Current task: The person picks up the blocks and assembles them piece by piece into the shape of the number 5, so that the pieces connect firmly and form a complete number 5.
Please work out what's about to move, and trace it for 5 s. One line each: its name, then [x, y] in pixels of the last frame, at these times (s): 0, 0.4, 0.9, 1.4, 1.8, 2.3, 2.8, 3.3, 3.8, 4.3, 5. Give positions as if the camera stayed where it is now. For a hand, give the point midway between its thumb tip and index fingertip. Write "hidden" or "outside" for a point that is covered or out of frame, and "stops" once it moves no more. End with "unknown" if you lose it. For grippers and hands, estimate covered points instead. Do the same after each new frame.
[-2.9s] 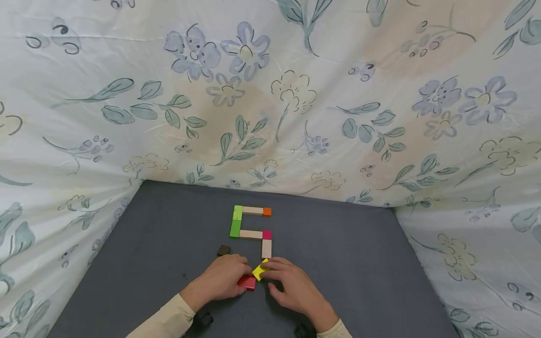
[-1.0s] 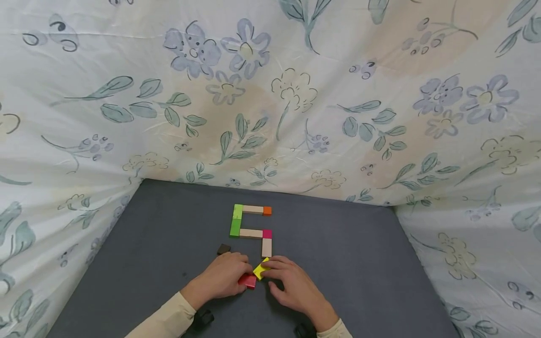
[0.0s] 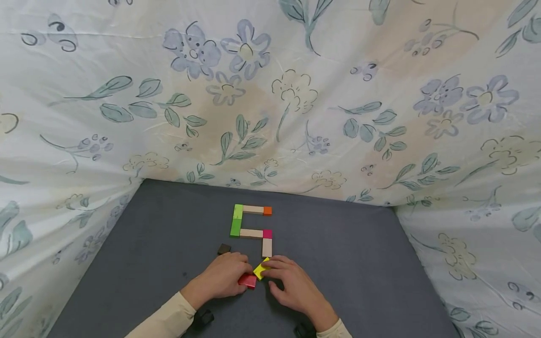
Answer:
left hand: [251, 285] [248, 288] [254, 282] [254, 280] [250, 271] [234, 263] [224, 268] [224, 273] [224, 274] [226, 273] [230, 274]

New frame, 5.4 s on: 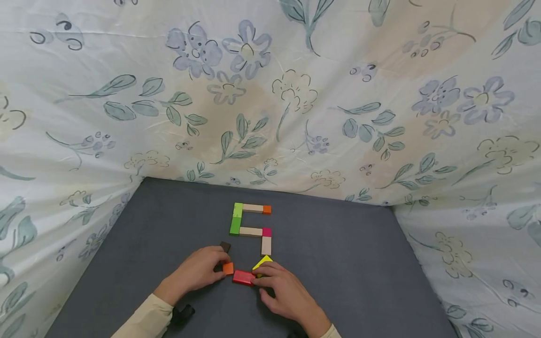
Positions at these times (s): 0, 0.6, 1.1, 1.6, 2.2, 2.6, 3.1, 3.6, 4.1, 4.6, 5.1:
left hand: [229, 274] [229, 274] [230, 273] [230, 274] [229, 271] [225, 257] [223, 248] [224, 248] [227, 251] [232, 251] [233, 253]
right hand: [256, 289] [256, 288] [255, 291] [255, 291] [256, 290] [257, 288] [242, 288] [232, 290] [233, 291] [237, 286] [237, 286]

